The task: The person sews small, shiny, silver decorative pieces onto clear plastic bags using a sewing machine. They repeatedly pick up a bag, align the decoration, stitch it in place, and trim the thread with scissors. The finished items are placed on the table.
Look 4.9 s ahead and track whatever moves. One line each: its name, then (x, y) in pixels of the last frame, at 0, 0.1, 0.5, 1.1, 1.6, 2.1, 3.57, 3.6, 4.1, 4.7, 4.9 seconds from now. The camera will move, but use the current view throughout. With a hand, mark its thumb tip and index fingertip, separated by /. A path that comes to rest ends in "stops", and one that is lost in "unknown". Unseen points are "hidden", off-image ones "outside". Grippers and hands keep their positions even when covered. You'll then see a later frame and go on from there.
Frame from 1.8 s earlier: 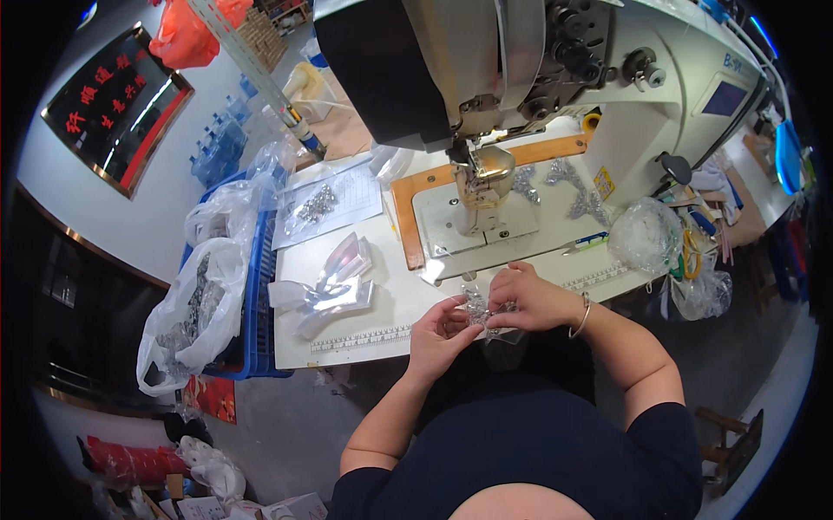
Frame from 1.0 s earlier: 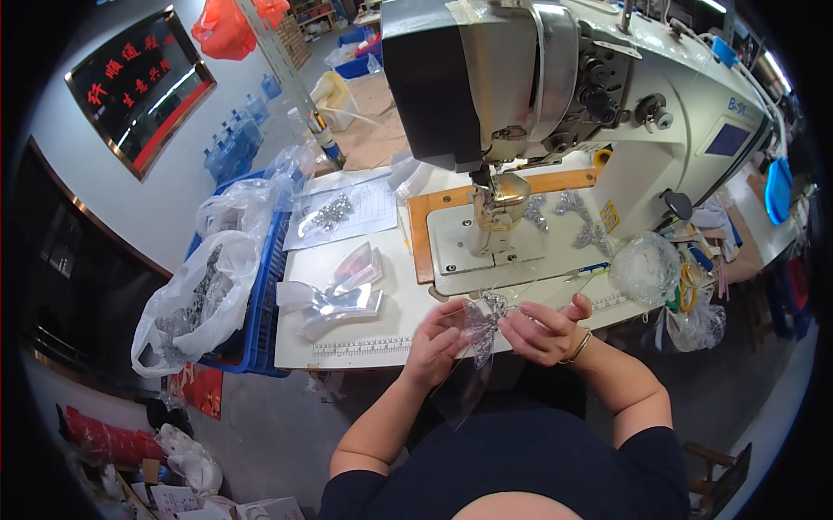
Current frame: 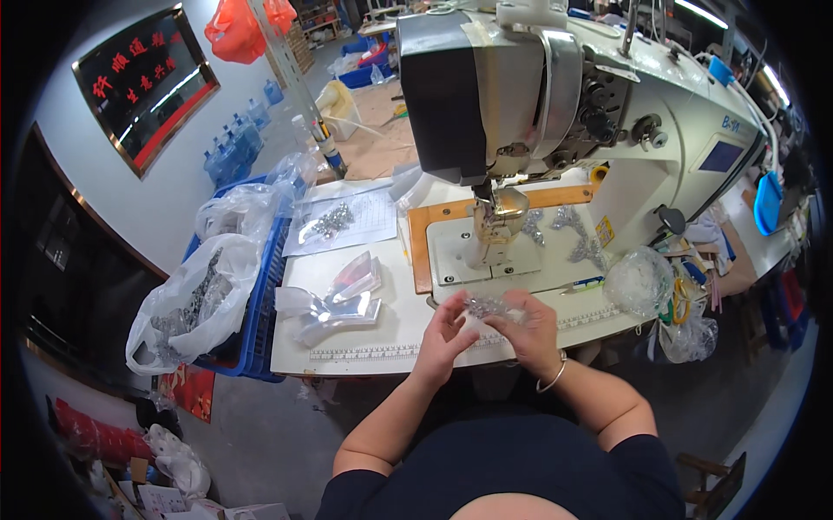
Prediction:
silver rhinestone decoration: (487, 308) (484, 302) (477, 311) (469, 316) (469, 315) (491, 307) (475, 285) (477, 276) (478, 220) (488, 211) (485, 214)
clear plastic piece: (487, 312) (484, 309) (476, 318) (472, 313) (470, 300) (491, 304) (480, 279) (481, 269) (483, 217) (490, 209) (489, 210)
left hand: (472, 330)/(467, 299) (478, 329)/(474, 307) (466, 327)/(467, 319) (463, 329)/(461, 321) (461, 322)/(463, 314) (480, 343)/(482, 319) (479, 293)/(467, 281) (481, 285)/(469, 274) (476, 228)/(472, 220) (483, 217)/(478, 210) (481, 215)/(476, 210)
right hand: (491, 318)/(497, 311) (485, 319)/(492, 314) (479, 328)/(486, 325) (488, 325)/(495, 306) (482, 334)/(482, 317) (492, 315)/(490, 314) (494, 293)/(489, 287) (497, 286)/(492, 279) (502, 226)/(497, 229) (511, 219)/(512, 223) (506, 218)/(511, 222)

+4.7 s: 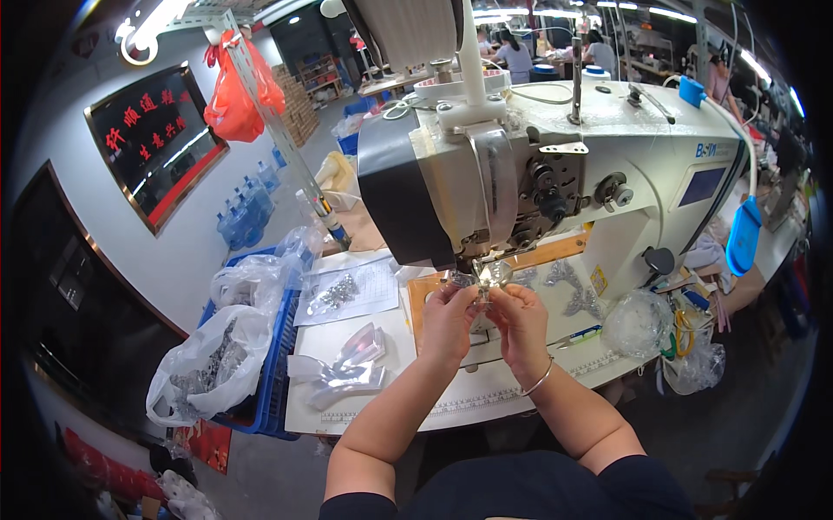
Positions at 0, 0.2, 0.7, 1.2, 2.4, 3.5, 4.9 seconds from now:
silver rhinestone decoration: (475, 282) (474, 284) (477, 284) (475, 285) (456, 309) (455, 386) (479, 386)
clear plastic piece: (478, 279) (476, 280) (479, 281) (477, 283) (463, 310) (458, 389) (478, 391)
green and blue thread snips: (582, 335) (582, 335) (582, 335) (582, 335) (582, 335) (477, 392) (581, 336)
left hand: (471, 287)/(466, 281) (469, 286)/(465, 281) (464, 282)/(461, 279) (462, 282)/(458, 278) (447, 316)/(446, 307) (444, 390)/(451, 376) (466, 402)/(465, 383)
right hand: (497, 287)/(499, 291) (493, 287)/(499, 289) (494, 279)/(500, 279) (495, 277)/(499, 281) (510, 337)/(513, 329) (490, 396)/(487, 381) (502, 387)/(496, 382)

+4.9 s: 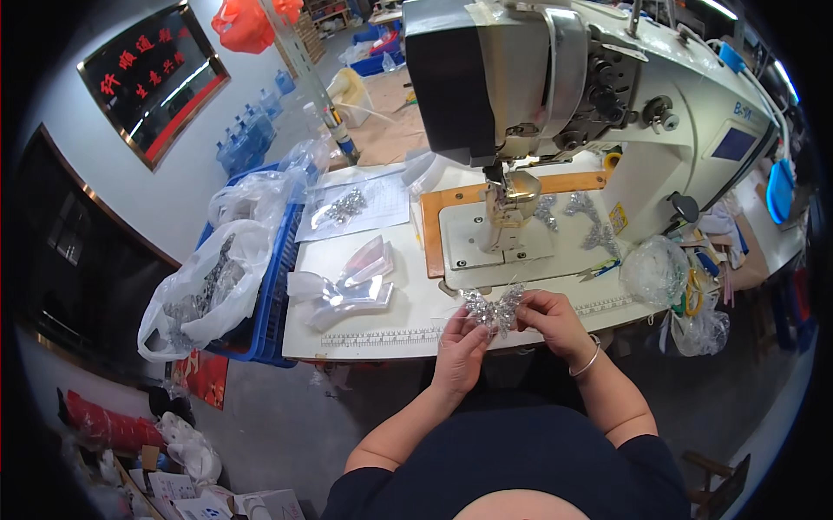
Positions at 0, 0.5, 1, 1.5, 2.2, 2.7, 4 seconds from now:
clear plastic piece: (492, 315) (492, 317) (483, 316) (481, 314) (487, 326) (503, 330) hidden
left hand: (479, 325)/(477, 305) (480, 321)/(466, 298) (449, 312)/(460, 293) (454, 321)/(458, 294) (457, 312)/(452, 314) (470, 329)/(476, 327) (336, 222)/(323, 216)
right hand: (518, 312)/(511, 306) (511, 313)/(510, 301) (509, 308)/(506, 297) (507, 306)/(504, 299) (507, 316)/(507, 314) (510, 309)/(504, 300) (527, 323)/(526, 314)

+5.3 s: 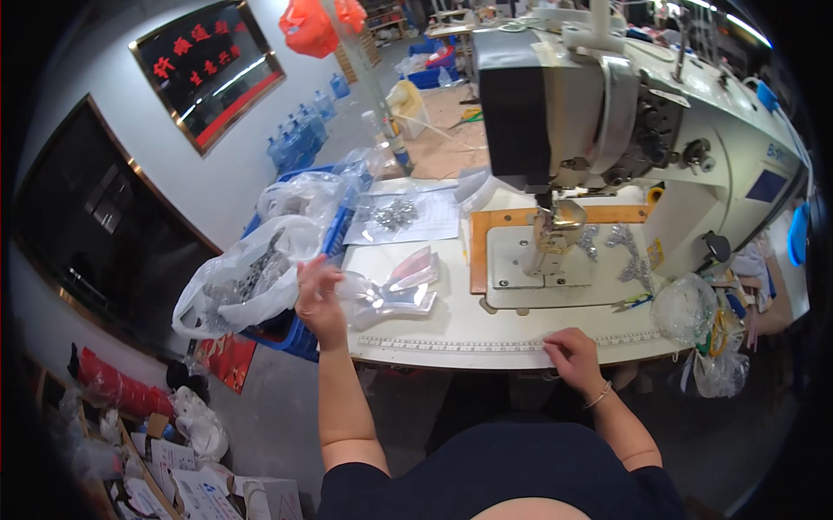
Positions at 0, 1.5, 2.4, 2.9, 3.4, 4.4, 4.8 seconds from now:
silver rhinestone decoration: (635, 270) (632, 266) (541, 340) stops
clear plastic piece: (344, 286) (520, 328) (529, 334) stops
left hand: (347, 274)/(347, 276) (551, 392)/(559, 338) (526, 339)/(525, 323) (525, 340)/(523, 328) (526, 342)/(522, 328) (528, 364)/(536, 344) (526, 363)/(535, 344)
right hand: (547, 350)/(547, 341) (640, 278)/(639, 265) (552, 332)/(554, 318) (551, 337)/(556, 322) (552, 339)/(557, 324) (560, 331)/(560, 320) (557, 338)/(560, 325)

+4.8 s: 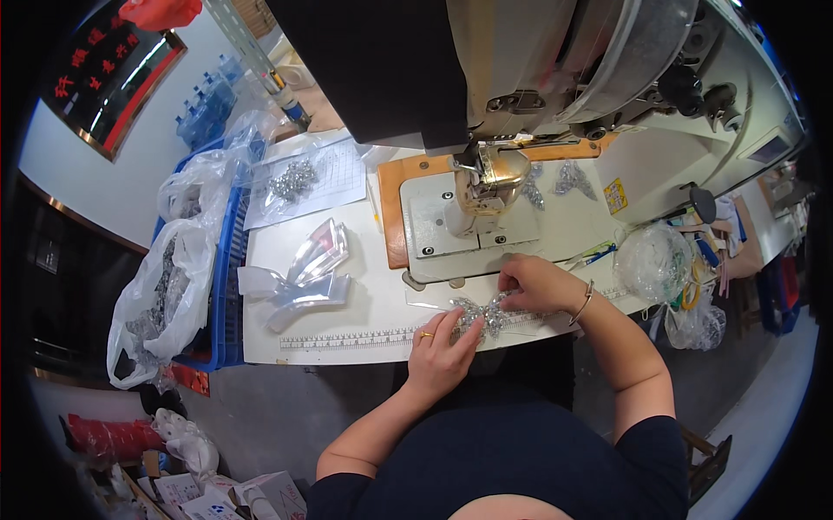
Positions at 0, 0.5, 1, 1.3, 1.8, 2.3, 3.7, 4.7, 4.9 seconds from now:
silver rhinestone decoration: (483, 315) (482, 315) (490, 345) (484, 327) (484, 318) (485, 316) (495, 318) (492, 311) (494, 309)
left hand: (472, 340)/(480, 320) (472, 339)/(480, 322) (479, 355)/(462, 312) (477, 327)/(466, 305) (473, 314)/(464, 298) (473, 315)/(465, 296) (489, 359)/(488, 303) (490, 360)/(495, 309) (491, 359)/(496, 310)
right hand: (506, 306)/(507, 289) (508, 305)/(511, 293) (525, 336)/(528, 332) (506, 322)/(505, 306) (494, 310)/(505, 287) (493, 313)/(505, 290) (502, 356)/(498, 316) (536, 344)/(527, 323) (534, 344)/(530, 332)

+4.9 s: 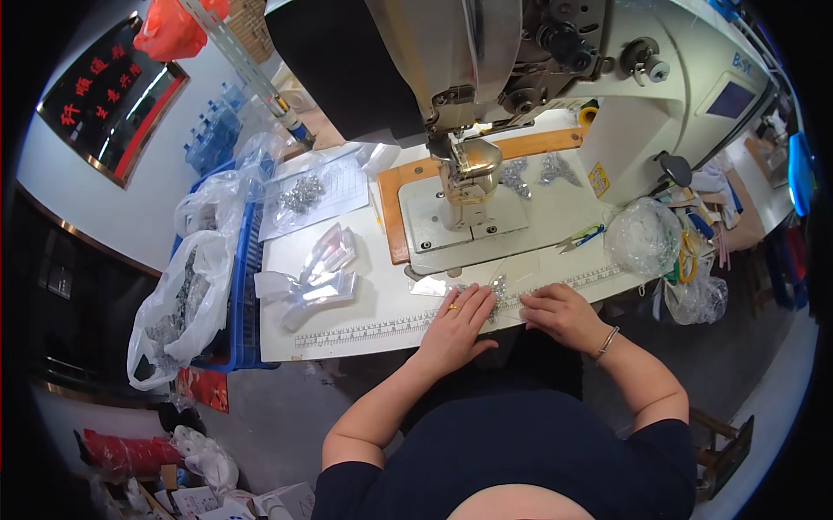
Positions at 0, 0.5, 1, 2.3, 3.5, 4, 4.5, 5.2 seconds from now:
silver rhinestone decoration: (492, 295) (444, 287) (417, 305) (443, 318) (451, 313) (453, 315) stops
clear plastic piece: (479, 291) (453, 274) (418, 304) (444, 318) (456, 317) (459, 320) stops
left hand: (493, 344)/(494, 295) (453, 293)/(448, 274) (412, 315)/(399, 293) (427, 323)/(438, 297) (451, 324)/(456, 296) (453, 329)/(457, 297) (457, 341)/(459, 298) (463, 327)/(462, 300)
right hand: (534, 326)/(528, 314) (466, 252)/(461, 232) (454, 310)/(452, 283) (465, 323)/(464, 319) (467, 316)/(472, 317) (469, 318)/(478, 319) (470, 319)/(476, 315) (475, 323)/(477, 319)

